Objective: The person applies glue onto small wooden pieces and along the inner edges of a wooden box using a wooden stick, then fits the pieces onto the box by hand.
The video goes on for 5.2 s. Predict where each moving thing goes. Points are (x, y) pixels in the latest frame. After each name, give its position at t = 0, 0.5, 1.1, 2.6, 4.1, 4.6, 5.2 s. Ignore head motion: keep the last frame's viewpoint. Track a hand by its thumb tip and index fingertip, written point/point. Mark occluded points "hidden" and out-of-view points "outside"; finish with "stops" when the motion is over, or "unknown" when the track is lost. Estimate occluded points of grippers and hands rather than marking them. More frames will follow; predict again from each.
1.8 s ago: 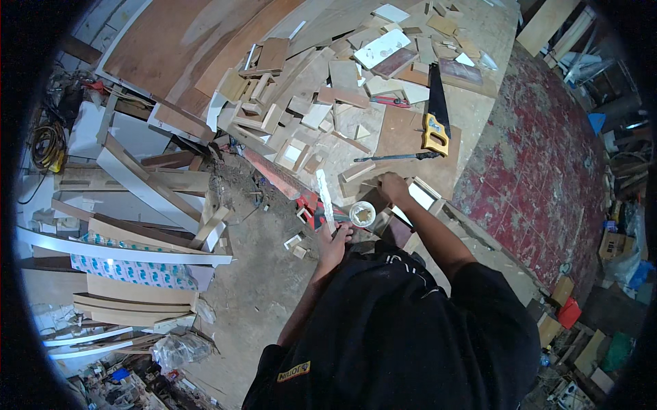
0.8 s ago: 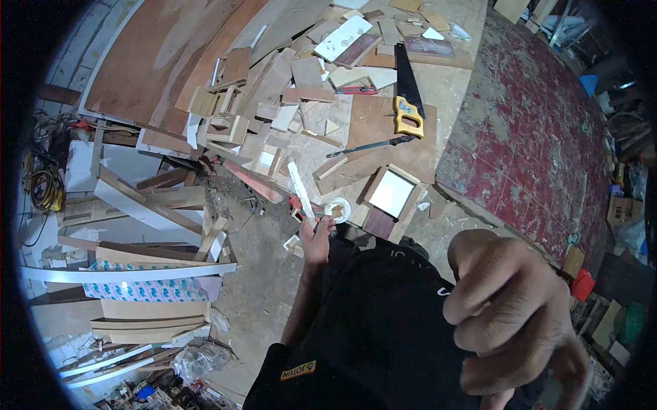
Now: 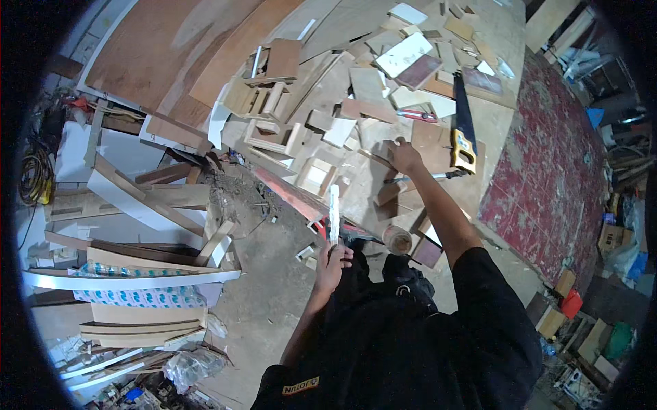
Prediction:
long wooden stick coated in white glue: (334, 215) (349, 206) (382, 225) (412, 244) (404, 237) (401, 243) (404, 249)
small triangular wood piece: (393, 148) (410, 175) (416, 217) (412, 269) (404, 256) (404, 253) (407, 242)
left hand: (339, 245)/(343, 244) (342, 238)/(346, 243) (378, 256)/(379, 260) (408, 280)/(407, 271) (406, 277)/(401, 266) (404, 281)/(399, 273) (406, 286)/(401, 276)
right hand: (393, 154)/(389, 142) (403, 181)/(407, 171) (421, 221)/(416, 220) (413, 280)/(420, 265) (408, 266)/(412, 253) (408, 262)/(410, 250) (410, 256)/(414, 241)

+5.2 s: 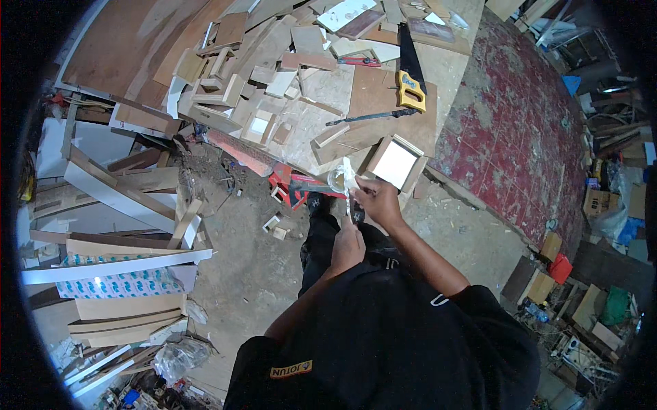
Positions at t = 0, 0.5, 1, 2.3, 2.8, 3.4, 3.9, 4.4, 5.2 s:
long wooden stick coated in white glue: (348, 189) (348, 188) (347, 190) (344, 195) (358, 198) (331, 190) (328, 183) (325, 186) (337, 179)
small triangular wood piece: (354, 184) (356, 187) (353, 182) (357, 178) (354, 181) (360, 176) (338, 202) (339, 204) (344, 191)
left hand: (356, 230)/(349, 220) (356, 228)/(349, 221) (355, 230)/(348, 223) (343, 231)/(345, 232) (349, 235)/(353, 238) (333, 224)/(333, 234) (331, 214)/(336, 226) (327, 214)/(334, 227) (337, 216)/(340, 222)
right hand: (354, 194)/(358, 180) (357, 195)/(361, 183) (357, 189)/(360, 184) (363, 181)/(359, 175) (363, 182)/(360, 179) (367, 178)/(365, 176) (344, 210)/(340, 194) (344, 211)/(344, 197) (349, 199)/(348, 187)

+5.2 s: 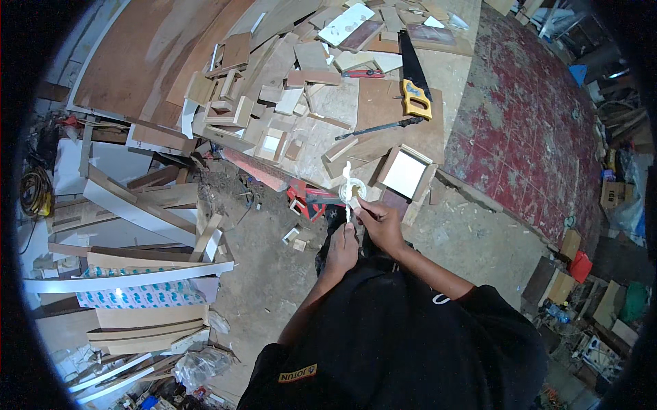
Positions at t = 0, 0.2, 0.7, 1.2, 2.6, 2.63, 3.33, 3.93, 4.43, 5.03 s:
small triangular wood piece: (355, 203) (357, 199) (354, 191) (356, 169) (357, 185) (358, 184) (370, 177) stops
left hand: (350, 227)/(353, 233) (354, 232)/(354, 235) (350, 225)/(352, 234) (349, 224)/(352, 231) (351, 221)/(351, 222) (352, 222)/(352, 223) (344, 222)/(349, 239) (338, 225)/(348, 247) (332, 221)/(342, 233) (330, 217)/(338, 223)
right hand: (360, 210)/(359, 198) (360, 206)/(359, 195) (355, 198)/(355, 188) (360, 178)/(359, 167) (363, 191)/(362, 179) (363, 191)/(363, 178) (376, 182)/(372, 173) (370, 186)/(366, 179) (379, 186)/(374, 178) (376, 187)/(372, 176)

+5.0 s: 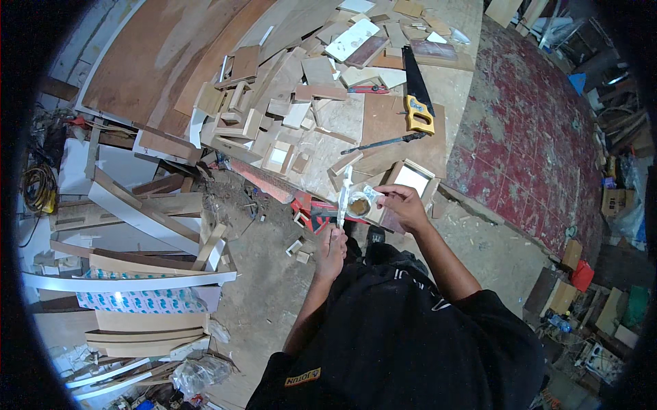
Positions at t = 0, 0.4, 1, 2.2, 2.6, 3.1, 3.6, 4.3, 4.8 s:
long wooden stick coated in white glue: (344, 199) (337, 198) (341, 191) (337, 189) (340, 191) (330, 186) (338, 185) stops
small triangular wood piece: (371, 193) (362, 198) (349, 207) (348, 202) (353, 167) (343, 204) (349, 197) stops
left hand: (335, 229)/(343, 235) (338, 229)/(339, 233) (342, 230)/(343, 221) (342, 221)/(344, 230) (345, 226)/(346, 231) (340, 221)/(339, 219) (350, 222)/(347, 215) (340, 218)/(346, 222) (344, 218)/(346, 220)
right hand: (379, 200)/(375, 190) (370, 206)/(367, 196) (357, 218)/(356, 204) (353, 208)/(352, 194) (358, 177)/(357, 164) (353, 213)/(352, 199) (356, 205)/(356, 192) stops

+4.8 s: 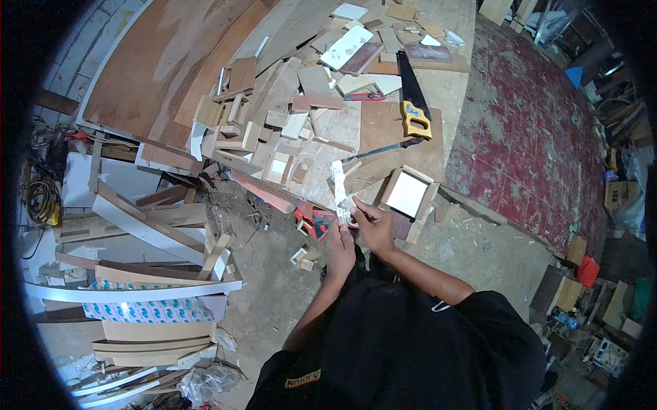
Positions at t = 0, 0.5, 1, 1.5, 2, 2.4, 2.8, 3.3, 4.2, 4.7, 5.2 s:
long wooden stick coated in white glue: (340, 192) (340, 189) (351, 192) (348, 200) (339, 204) (340, 206) (343, 209) (323, 211) (332, 202) (322, 202) (317, 201)
small triangular wood piece: (349, 204) (349, 200) (360, 191) (363, 176) (363, 188) (358, 192) (360, 197) (365, 195) (351, 199) (361, 194) (395, 202)
left hand: (344, 227)/(346, 228) (344, 224)/(346, 221) (350, 227)/(350, 226) (349, 233)/(349, 232) (340, 235)/(346, 241) (335, 236)/(340, 243) (335, 239)/(336, 241) (329, 239)/(334, 248) (328, 232)/(340, 235) (321, 231)/(332, 234) (309, 228)/(318, 232)
right hand: (355, 211)/(354, 199) (355, 208)/(355, 196) (364, 199)/(364, 188) (371, 186)/(372, 174) (371, 197)/(368, 184) (369, 201)/(364, 190) (368, 206)/(363, 194) (374, 202)/(369, 192) (364, 203)/(356, 193) (372, 199)/(364, 190) (404, 203)/(401, 194)

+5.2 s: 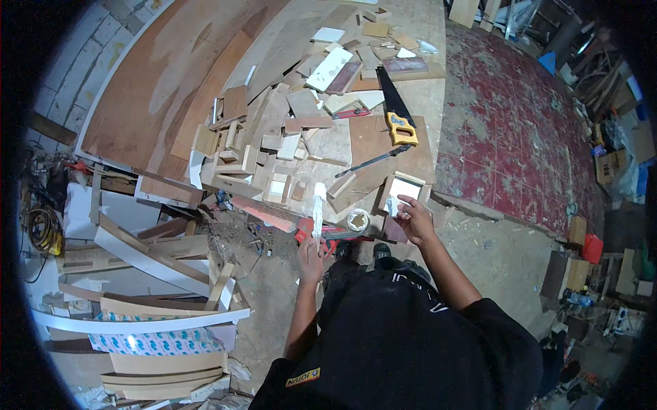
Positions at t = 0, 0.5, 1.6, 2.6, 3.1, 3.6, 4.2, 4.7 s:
long wooden stick coated in white glue: (318, 213) (345, 231) (311, 207) (279, 203) (297, 183) (402, 199) (324, 188) (308, 196)
small triangular wood piece: (392, 206) (384, 221) (374, 210) hidden hidden (309, 189) (309, 189) hidden
left hand: (313, 240)/(323, 243) (325, 243)/(327, 250) (292, 224)/(296, 231) (268, 227)/(275, 230) (288, 208)/(298, 214) (378, 219)/(384, 227) (316, 213)/(322, 219) (306, 223)/(310, 225)
right hand: (401, 205)/(397, 198) (394, 223)/(391, 216) (380, 208)/(380, 201) (328, 185)/(330, 175) (383, 193)/(384, 191) (381, 223)/(380, 219) (373, 197)/(372, 191) (383, 195)/(386, 192)

